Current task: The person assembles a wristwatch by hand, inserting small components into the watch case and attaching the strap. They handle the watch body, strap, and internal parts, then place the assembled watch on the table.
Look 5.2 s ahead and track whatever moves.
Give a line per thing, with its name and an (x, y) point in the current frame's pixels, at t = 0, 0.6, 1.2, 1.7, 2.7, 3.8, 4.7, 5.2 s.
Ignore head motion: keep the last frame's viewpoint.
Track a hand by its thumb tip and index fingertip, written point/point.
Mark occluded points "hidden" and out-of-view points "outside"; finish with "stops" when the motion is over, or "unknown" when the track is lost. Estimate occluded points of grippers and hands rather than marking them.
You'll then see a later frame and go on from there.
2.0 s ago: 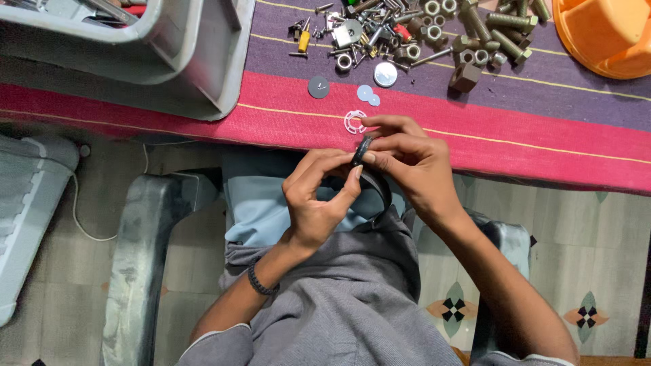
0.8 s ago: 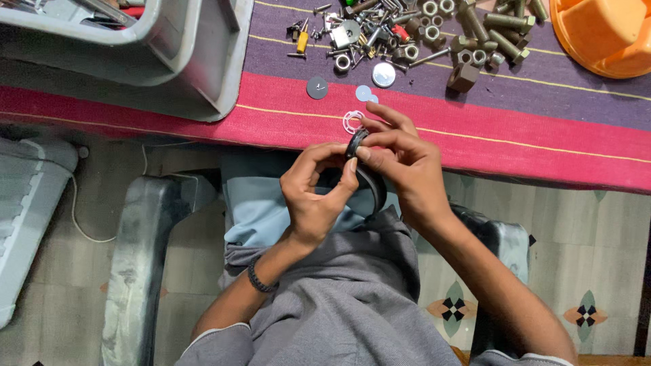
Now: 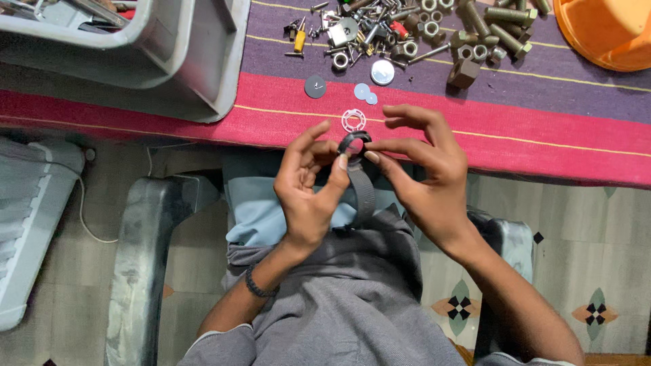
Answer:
black watch case with strap: (354, 145) (288, 135) (343, 154) (340, 157) (330, 176) (334, 179) (321, 165) (334, 172)
tiny watch crown with stem: hidden hidden hidden (378, 138) (355, 174) (357, 175) (342, 156) hidden
left hand: (343, 162)/(327, 129) (274, 141)/(274, 121) (343, 168)/(340, 153) (347, 175)/(333, 148) (359, 197)/(333, 153) (363, 196)/(338, 156) (343, 180)/(320, 139) (342, 186)/(327, 152)
right hand: (371, 158)/(372, 144) (404, 125)/(405, 115) (419, 83)/(420, 80) (388, 129)/(396, 127) (367, 180)/(366, 169) (363, 182)/(367, 172) (362, 173)/(352, 154) (356, 165)/(353, 154)

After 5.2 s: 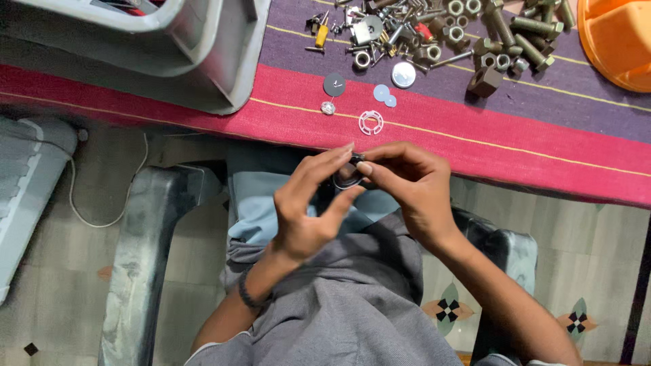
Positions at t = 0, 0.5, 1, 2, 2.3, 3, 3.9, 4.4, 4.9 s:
black watch case with strap: (348, 174) (298, 186) (246, 218) (348, 107) (332, 127) (328, 162) (360, 99) (358, 101) (363, 130)
small silver watch movement: (328, 107) (328, 107) hidden hidden hidden (352, 156) hidden hidden (410, 144)
left hand: (355, 188)/(344, 154) (284, 173)/(301, 164) (201, 224)/(208, 198) (321, 118)/(328, 115) (304, 130)/(304, 117) (310, 176)/(313, 146) (352, 128)/(371, 106) (341, 121)/(356, 116) (347, 157)/(358, 154)
right hand: (370, 168)/(366, 156) (348, 152)/(347, 149) (321, 114)/(330, 104) (371, 100)/(373, 98) (354, 122)/(356, 118) (363, 154)/(351, 137) (491, 74)/(488, 63) (450, 103)/(442, 97) (420, 137)/(409, 133)

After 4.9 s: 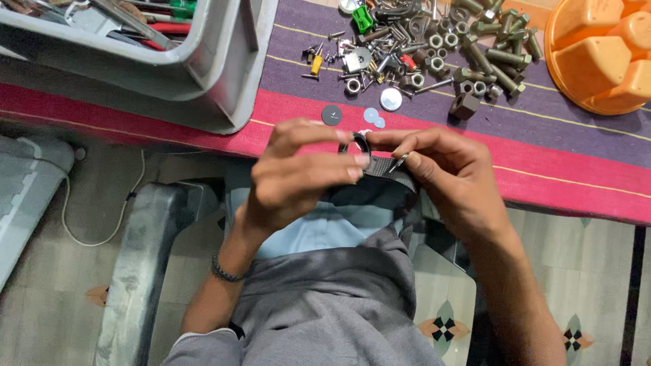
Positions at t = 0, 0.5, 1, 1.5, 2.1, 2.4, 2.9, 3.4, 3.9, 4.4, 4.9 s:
black watch case with strap: (355, 150) (339, 147) (333, 170) (337, 172) (335, 173) (335, 173) (339, 180) stops
small silver watch movement: (398, 163) (377, 167) (368, 165) (364, 172) (369, 162) (361, 179) (338, 181) (337, 181) (337, 184) stops
left hand: (341, 174)/(351, 171) (326, 164)/(327, 136) (304, 177)/(317, 171) (308, 180)/(319, 172) (305, 180)/(316, 175) (306, 181)/(317, 174) (315, 188)/(323, 176) (317, 188)/(325, 176) (319, 192)/(328, 180) (319, 195)/(328, 179) (314, 193)/(323, 177)
right hand: (406, 156)/(396, 153) (387, 165)/(376, 156) (384, 167)/(373, 165) (380, 172)/(366, 154) (391, 171)/(382, 160) (377, 185)/(377, 158) (353, 188)/(351, 171) (352, 190)/(347, 174) (355, 195)/(347, 179) stops

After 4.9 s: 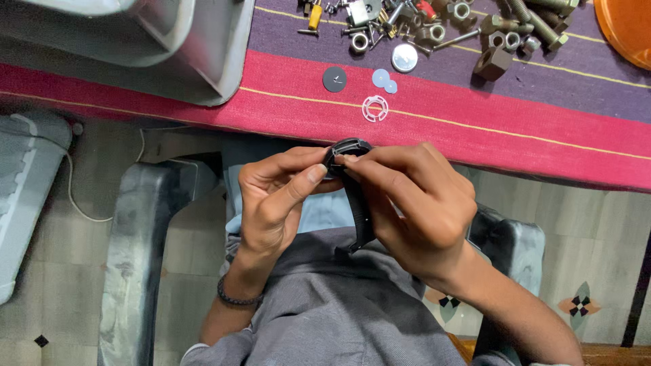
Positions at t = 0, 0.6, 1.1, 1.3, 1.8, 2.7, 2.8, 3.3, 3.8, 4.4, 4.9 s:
left hand: (314, 171)/(324, 152) (309, 168)/(317, 152) (309, 174)/(311, 167) (308, 177)/(311, 170) (310, 178)/(313, 171) (315, 180)/(318, 169) (313, 180)/(316, 166) (311, 173)/(316, 163) (309, 178)/(308, 172) (312, 178)/(316, 166) (315, 174)/(312, 156)
right hand: (361, 173)/(354, 155) (374, 200)/(353, 174) (367, 185)/(354, 167) (366, 180)/(353, 164) (369, 184)/(357, 166) (363, 175)/(357, 159) (362, 176)/(358, 158) (354, 168)/(349, 151) (358, 165)/(357, 153) (357, 163)/(353, 151) (360, 160)/(358, 144)

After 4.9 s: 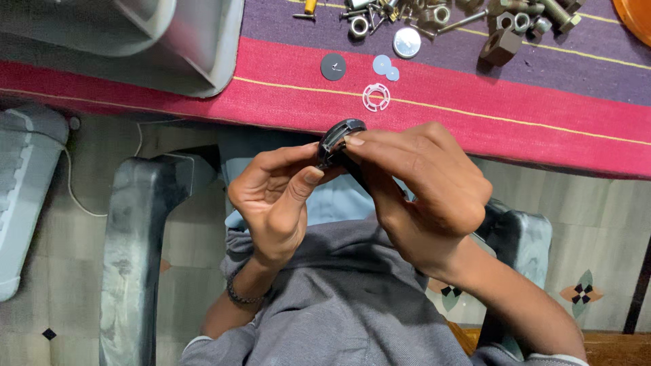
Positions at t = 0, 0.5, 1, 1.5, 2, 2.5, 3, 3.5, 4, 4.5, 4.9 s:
black watch case with strap: (341, 142) (341, 143) (344, 157) (348, 164) (347, 165) (353, 161) (348, 161) (347, 165) (353, 163) (352, 188) (372, 218)
small silver watch movement: hidden hidden hidden hidden hidden hidden hidden hidden hidden (345, 191) (364, 216)
left hand: (313, 169)/(310, 150) (312, 166)/(316, 144) (312, 169)/(320, 148) (321, 187)/(323, 167) (322, 186)/(316, 172) (315, 176)/(323, 160) (311, 174)/(319, 159) (310, 179)/(315, 167) (313, 184)/(316, 175) (307, 192)/(310, 185) (315, 224)/(311, 217)
right hand: (359, 155)/(356, 139) (352, 157)/(349, 142) (357, 160)/(373, 123) (355, 168)/(351, 148) (356, 167)/(353, 147) (356, 168)/(361, 152) (348, 169)/(356, 157) (347, 173)/(351, 156) (352, 170)/(356, 165) (350, 197)/(361, 189) (371, 227)/(385, 210)

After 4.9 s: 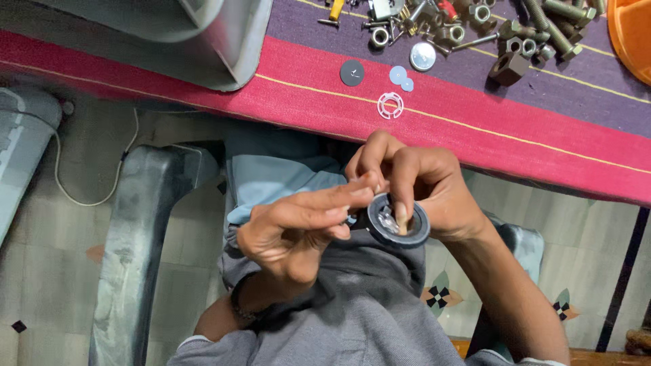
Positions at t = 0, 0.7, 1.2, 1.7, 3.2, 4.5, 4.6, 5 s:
black watch case with strap: (398, 221) (409, 237) (404, 206) (399, 195) (401, 187) (407, 174) stops
small silver watch movement: (389, 219) (399, 236) (398, 208) (393, 197) (393, 187) (399, 174) (399, 176) (396, 178)
left hand: (340, 224)/(337, 216) (339, 223)/(346, 228) (359, 220)/(359, 213) (343, 207)/(361, 197) (342, 214)/(363, 202) (374, 205)/(367, 188) (374, 200)/(366, 182) (362, 189)/(367, 179)
right hand: (396, 230)/(408, 214) (399, 242)/(414, 230) (411, 212)/(413, 190) (401, 201)/(410, 182) (395, 186)/(408, 182) (404, 173)/(416, 168) (404, 177)/(416, 170) (399, 179)/(415, 172)

